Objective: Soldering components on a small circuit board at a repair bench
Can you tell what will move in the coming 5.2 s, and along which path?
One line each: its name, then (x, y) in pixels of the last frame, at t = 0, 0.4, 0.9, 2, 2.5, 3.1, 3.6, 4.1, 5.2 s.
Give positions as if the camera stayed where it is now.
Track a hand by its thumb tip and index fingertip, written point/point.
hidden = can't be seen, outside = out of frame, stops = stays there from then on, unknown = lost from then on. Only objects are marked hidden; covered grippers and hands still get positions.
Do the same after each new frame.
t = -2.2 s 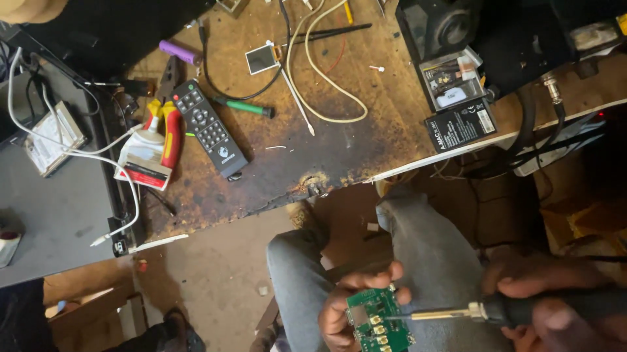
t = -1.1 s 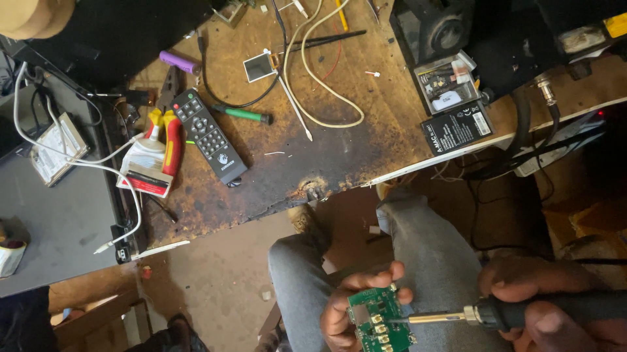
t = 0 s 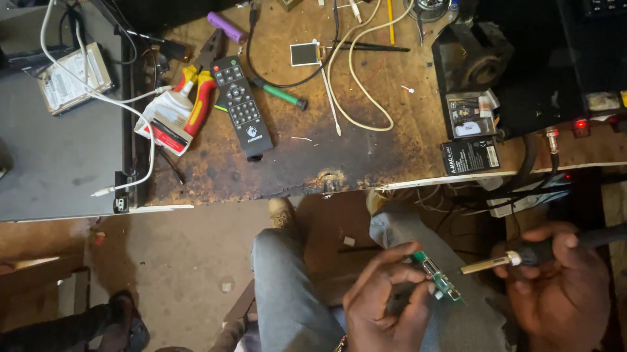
small green circuit board: (438, 277) (435, 277) (432, 278) (431, 279) (427, 283) (426, 281) (425, 281) (424, 280) (413, 284)
black-handled soldering iron: (537, 253) (534, 252) (535, 253) (535, 256) (539, 255) (544, 256) (543, 257) (542, 257) (532, 273)
left hand: (429, 278)/(423, 277) (426, 281)/(422, 281) (425, 284)/(420, 281) (421, 286)/(422, 281) (415, 290)/(413, 285) (413, 287)/(413, 285) (416, 288)/(415, 284) (416, 286)/(415, 282) (411, 280)/(414, 270)
right hand: (567, 239)/(533, 242) (567, 236)/(533, 242) (563, 238)/(533, 242) (569, 240)/(534, 244) (580, 239)/(543, 240) (584, 235)/(548, 240) (583, 240)/(551, 244) (582, 240)/(547, 244) (566, 265)/(533, 259)

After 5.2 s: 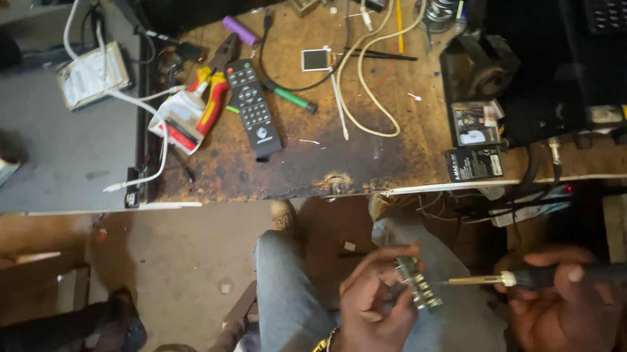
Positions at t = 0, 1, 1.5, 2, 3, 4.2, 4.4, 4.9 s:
small green circuit board: (418, 285) (415, 291) (426, 286) (427, 287) (426, 288) (435, 274) (435, 267) (430, 267)
black-handled soldering iron: (534, 278) (533, 291) (536, 293) (537, 296) (539, 304) (535, 269) (533, 261) (532, 261)
left hand: (416, 281)/(419, 271) (386, 279)/(404, 269) (419, 289)/(411, 262) (419, 294)/(412, 261) (422, 289)/(417, 264) (438, 274)/(430, 274) (435, 270)/(426, 276) (429, 275)/(425, 275)
right hand: (567, 270)/(535, 265) (556, 278)/(522, 273) (559, 279)/(523, 274) (562, 285)/(530, 276) (568, 297)/(534, 284) (530, 265)/(529, 273) (554, 255)/(531, 249) (555, 254)/(529, 248)

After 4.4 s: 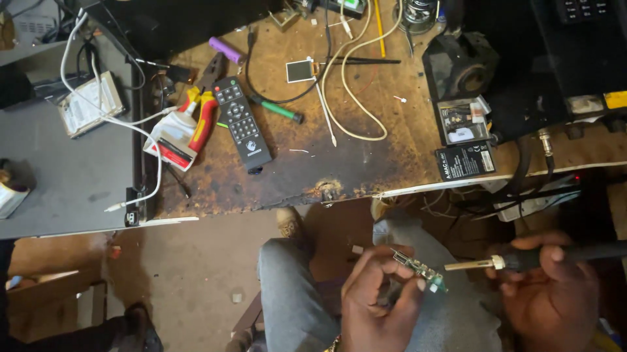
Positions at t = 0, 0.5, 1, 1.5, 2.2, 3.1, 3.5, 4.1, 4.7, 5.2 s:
small green circuit board: (419, 271) (412, 272) (409, 274) (404, 272) (406, 278) (411, 287) (407, 293) (412, 295) (417, 292) (421, 273)
black-handled soldering iron: (527, 259) (523, 260) (521, 264) (517, 266) (519, 271) (518, 273) (519, 277) (479, 260) (479, 262) (488, 277)
left hand: (419, 274)/(411, 281) (410, 280)/(408, 280) (406, 279)/(404, 283) (403, 278)/(399, 276) (410, 286)/(399, 282) (407, 293)/(397, 264) (410, 302)/(396, 274) (418, 309)/(405, 279) (428, 310)/(411, 281) (437, 287)/(404, 265)
right hand: (546, 253)/(525, 246) (544, 252)/(520, 247) (543, 258)/(521, 253) (540, 261)/(521, 254) (545, 265)/(520, 263) (542, 264)/(517, 262) (547, 266)/(515, 266) (466, 303)/(476, 269) (442, 311)/(472, 271) (454, 301)/(471, 292)

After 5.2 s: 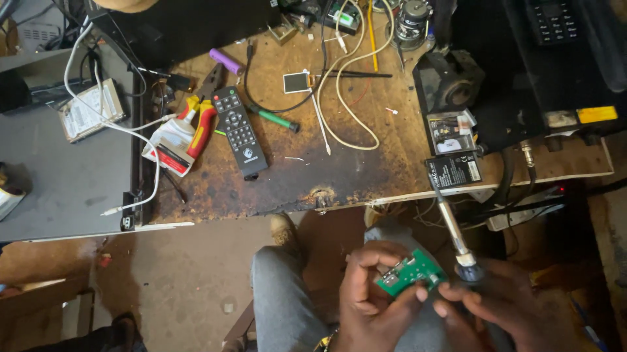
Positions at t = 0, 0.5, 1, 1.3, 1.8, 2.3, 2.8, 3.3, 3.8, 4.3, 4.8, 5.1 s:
black-handled soldering iron: (474, 280) (458, 274) (461, 272) (461, 277) (464, 278) (470, 278) (457, 281) (457, 275) (458, 279) (459, 282) (461, 284) (478, 285)
left hand: (425, 287)/(395, 266) (432, 285)/(409, 262) (427, 291)/(421, 258) (431, 295)/(422, 255) (431, 300)/(419, 257) (432, 297)/(420, 266) (433, 293)/(415, 262) (426, 293)/(416, 257) (429, 295)/(420, 260) (428, 295)/(420, 263) (428, 294)/(419, 263) (424, 292)/(419, 264)
right hand: (443, 304)/(458, 294) (439, 300)/(435, 279) (442, 292)/(437, 285) (447, 290)/(456, 254) (447, 289)/(462, 251) (470, 291)/(458, 259) (443, 305)/(441, 291) (440, 295)/(436, 287) (446, 312)/(446, 294) (450, 320)/(447, 296) (448, 317)/(454, 296) (473, 307)/(461, 268)

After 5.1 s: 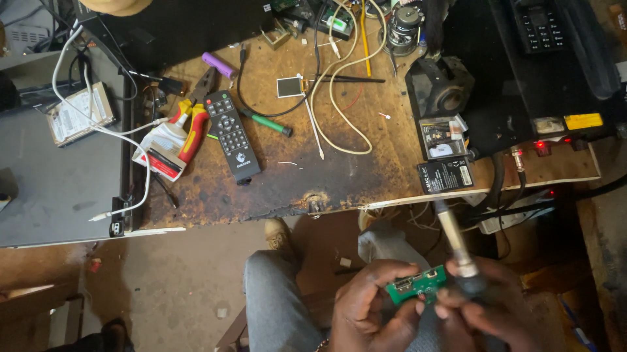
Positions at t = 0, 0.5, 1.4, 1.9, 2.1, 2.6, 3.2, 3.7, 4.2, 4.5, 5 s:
small green circuit board: (416, 285) (414, 286) (414, 289) (417, 294) (417, 294) (425, 299) (429, 298) stops
black-handled soldering iron: (474, 288) (486, 269) (476, 263) (475, 268) (478, 267) (468, 272) stops
left hand: (422, 298)/(416, 270) (410, 296)/(412, 269) (410, 294)/(417, 274) (416, 304)/(417, 281) (411, 300)/(412, 279) (417, 314)/(421, 285) (417, 306)/(422, 288) (417, 313)/(423, 286) (420, 307)/(424, 285) (420, 306)/(425, 289) (424, 307)/(427, 292)
right hand: (469, 311)/(457, 272) (442, 305)/(474, 286) (431, 305)/(466, 282) (439, 304)/(464, 288) (441, 301)/(468, 284) (437, 316)/(455, 290) (441, 310)/(460, 290) (477, 339)/(464, 294) (433, 309)/(461, 290) (435, 311)/(459, 288) (436, 309)/(462, 292)

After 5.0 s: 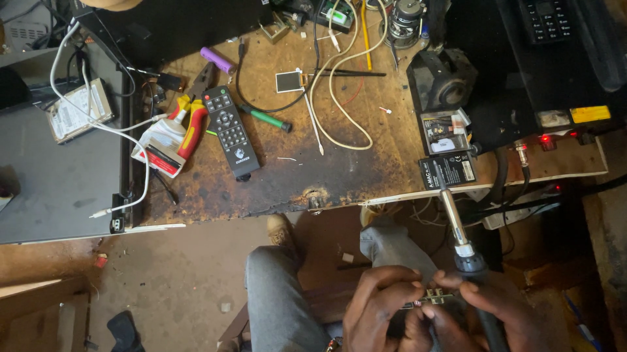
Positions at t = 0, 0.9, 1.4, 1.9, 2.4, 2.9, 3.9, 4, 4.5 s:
small green circuit board: (429, 299) outside outside outside outside outside outside outside (418, 348)
black-handled soldering iron: (472, 268) (570, 322) (528, 338) (518, 331) (510, 327) (507, 325) (508, 326) (507, 325) (555, 285)
left hand: (421, 307)/(425, 292) outside outside outside outside outside outside outside outside/(411, 316)
right hand: (435, 307)/(462, 291) (554, 347)/(589, 301) (573, 322)/(545, 311) (557, 299)/(518, 315) (535, 327)/(509, 308) (533, 307)/(509, 311) (536, 314)/(508, 308) (538, 304)/(505, 308) (553, 282)/(546, 277)

